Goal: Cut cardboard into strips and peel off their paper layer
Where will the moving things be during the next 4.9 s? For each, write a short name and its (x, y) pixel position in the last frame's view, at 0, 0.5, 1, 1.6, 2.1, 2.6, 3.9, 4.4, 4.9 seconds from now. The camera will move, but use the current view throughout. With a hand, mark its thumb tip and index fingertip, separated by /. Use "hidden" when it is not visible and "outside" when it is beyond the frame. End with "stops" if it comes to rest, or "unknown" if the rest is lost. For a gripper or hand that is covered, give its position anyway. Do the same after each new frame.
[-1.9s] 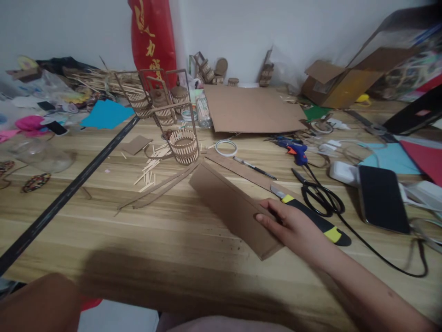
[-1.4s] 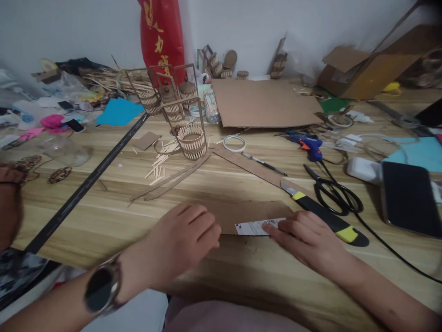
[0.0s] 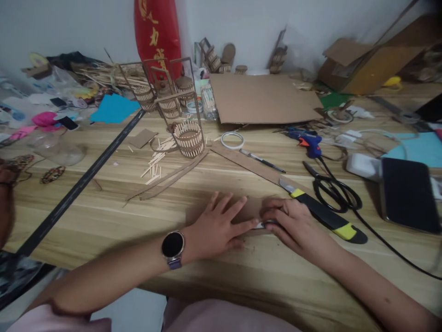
small brown cardboard piece: (242, 210) (247, 209) (245, 207) (245, 206) (238, 194) (234, 193) stops
black and yellow utility knife: (325, 214) (325, 203) (340, 214) (322, 226) (315, 213) (305, 213) (297, 208) (295, 209) (291, 203)
left hand: (243, 245)/(256, 222) (240, 237)/(247, 221) (238, 235)/(244, 218) (236, 234)/(244, 218) (227, 217)/(236, 203) (220, 210)/(238, 207) (237, 221)/(247, 207) (235, 221)/(247, 208) (240, 222)/(246, 205)
right hand: (269, 222)/(265, 220) (329, 211)/(324, 203) (335, 216)/(327, 202) (318, 222)/(307, 227) (316, 224)/(305, 203) (312, 223)/(295, 203) (303, 217)/(291, 198) (301, 219)/(290, 201) (297, 212)/(284, 195)

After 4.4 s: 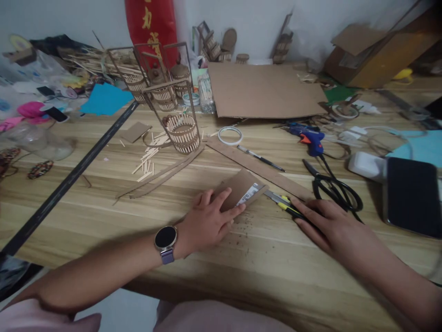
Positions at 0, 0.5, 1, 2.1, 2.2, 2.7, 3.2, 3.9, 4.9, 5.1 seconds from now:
small brown cardboard piece: (232, 194) (230, 192) (205, 237) (206, 238) (206, 238) (211, 224) (214, 219) stops
black and yellow utility knife: (293, 210) (288, 203) (285, 198) (284, 210) (282, 208) (276, 218) (280, 226) (269, 245) (252, 273) (239, 269)
left hand: (231, 221)/(244, 207) (235, 222)/(243, 204) (237, 212)/(245, 202) (236, 211)/(245, 202) (236, 210)/(245, 201) (242, 209)/(250, 195) (246, 196)/(250, 196) stops
right hand: (299, 220)/(288, 201) (294, 213)/(283, 195) (287, 204)/(279, 188) (289, 218)/(278, 200) (287, 218)/(276, 200) (283, 226)/(273, 208) (287, 235)/(273, 215) (280, 254)/(265, 230) (266, 282)/(248, 255) (259, 281)/(241, 258)

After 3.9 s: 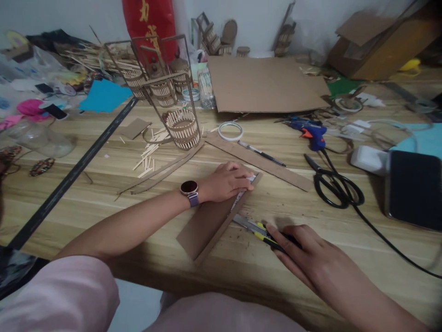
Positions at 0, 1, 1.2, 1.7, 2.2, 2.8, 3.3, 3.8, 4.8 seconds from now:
small brown cardboard piece: (214, 214) (214, 214) (213, 214) (214, 214) (208, 225) (237, 180) (226, 162) (212, 185) (212, 185)
black and yellow utility knife: (269, 238) (251, 267) (239, 264) (236, 277) (281, 281) (305, 200) (320, 214) stops
narrow cardboard strip with white label: hidden hidden hidden (225, 223) (225, 223) (239, 174) (228, 145) (257, 160) (252, 192)
left hand: (247, 190)/(250, 190) (248, 190)/(250, 188) (248, 189)/(250, 188) (249, 189)/(251, 188) (248, 217)/(250, 187) (223, 179)/(225, 182) (225, 147)/(225, 148) (258, 161)/(259, 168) (265, 204)/(261, 213)
right hand: (280, 247)/(265, 224) (266, 274)/(248, 248) (259, 273)/(242, 251) (258, 280)/(237, 259) (303, 292)/(274, 263) (305, 205)/(303, 189) unknown

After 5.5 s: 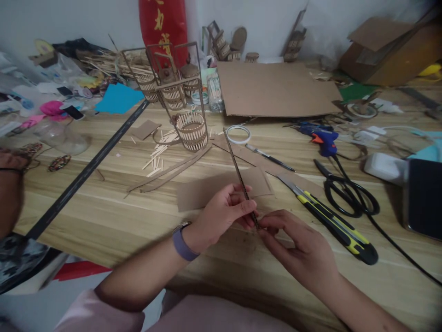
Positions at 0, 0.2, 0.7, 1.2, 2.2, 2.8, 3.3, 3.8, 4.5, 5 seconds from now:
narrow cardboard strip with white label: (242, 184) (242, 182) (247, 188) (249, 190) (240, 174) (241, 181) (241, 181) (248, 189) (252, 192) (259, 194)
left hand: (264, 201)/(251, 192) (266, 205)/(252, 194) (269, 211)/(259, 203) (269, 213)/(265, 206) (273, 212)/(259, 204) (270, 210)/(256, 204) (271, 211)/(256, 204) (272, 213)/(263, 208) (271, 234)/(262, 239) (253, 230)/(255, 241)
right hand: (263, 226)/(258, 228) (264, 226)/(258, 230) (264, 228)/(260, 232) (267, 228)/(260, 233) (267, 231)/(260, 235) (267, 228)/(261, 231) (267, 228)/(262, 234) (269, 228)/(270, 241) (272, 225)/(274, 236) (267, 227)/(269, 239)

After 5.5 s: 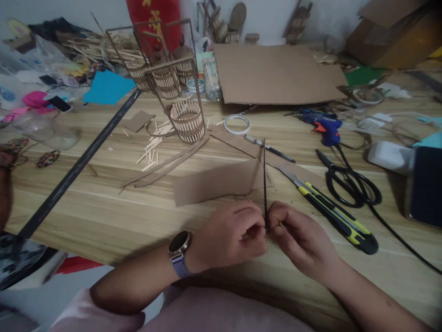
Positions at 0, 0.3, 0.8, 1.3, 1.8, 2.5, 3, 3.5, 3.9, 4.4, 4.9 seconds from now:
narrow cardboard strip with white label: (265, 190) (271, 191) (264, 188) (265, 187) (262, 185) (259, 184) (266, 186) (261, 181) (262, 184) (267, 186) (262, 184)
thin brown paper layer: hidden hidden hidden hidden hidden (266, 212) (279, 209) (269, 205) (271, 207) (280, 210) (275, 212)
left hand: (258, 231)/(256, 238) (261, 229)/(258, 235) (265, 224)/(260, 230) (265, 227)/(253, 235) (266, 223)/(252, 229) (264, 220)/(269, 228) (270, 228)/(268, 234) (266, 212)/(267, 224) (268, 216)/(269, 229) (271, 223)/(274, 231) (274, 212)/(274, 226)
right hand: (271, 221)/(278, 236) (272, 217)/(276, 222) (271, 218)/(266, 221) (274, 219)/(272, 227) (278, 216)/(273, 221) (274, 215)/(268, 217) (284, 206)/(277, 211) (267, 215)/(262, 214) (269, 217)/(264, 216) (281, 208)/(279, 215) (266, 216)/(261, 215)

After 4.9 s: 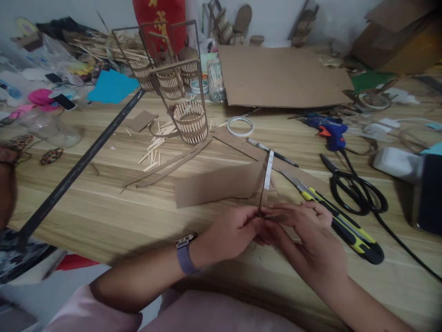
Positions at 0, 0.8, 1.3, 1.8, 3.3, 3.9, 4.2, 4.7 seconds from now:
narrow cardboard strip with white label: (264, 188) (266, 192) (266, 192) (272, 197) (267, 197) (265, 201) (270, 203) (263, 202)
thin brown paper layer: (278, 218) (289, 212) (284, 217) (297, 207) (295, 212) (309, 212) (306, 202) (310, 216)
left hand: (277, 217)/(276, 231) (276, 222)/(276, 227) (277, 221)/(275, 233) (271, 226)/(280, 231) (276, 217)/(276, 228) (274, 222)/(278, 233) (272, 226)/(276, 231) (268, 218)/(273, 224)
right hand: (268, 221)/(263, 219) (278, 216)/(283, 228) (275, 220)/(273, 227) (283, 211)/(283, 219) (272, 220)/(269, 219) (279, 216)/(279, 219) (283, 211)/(279, 213) (271, 219)/(267, 220)

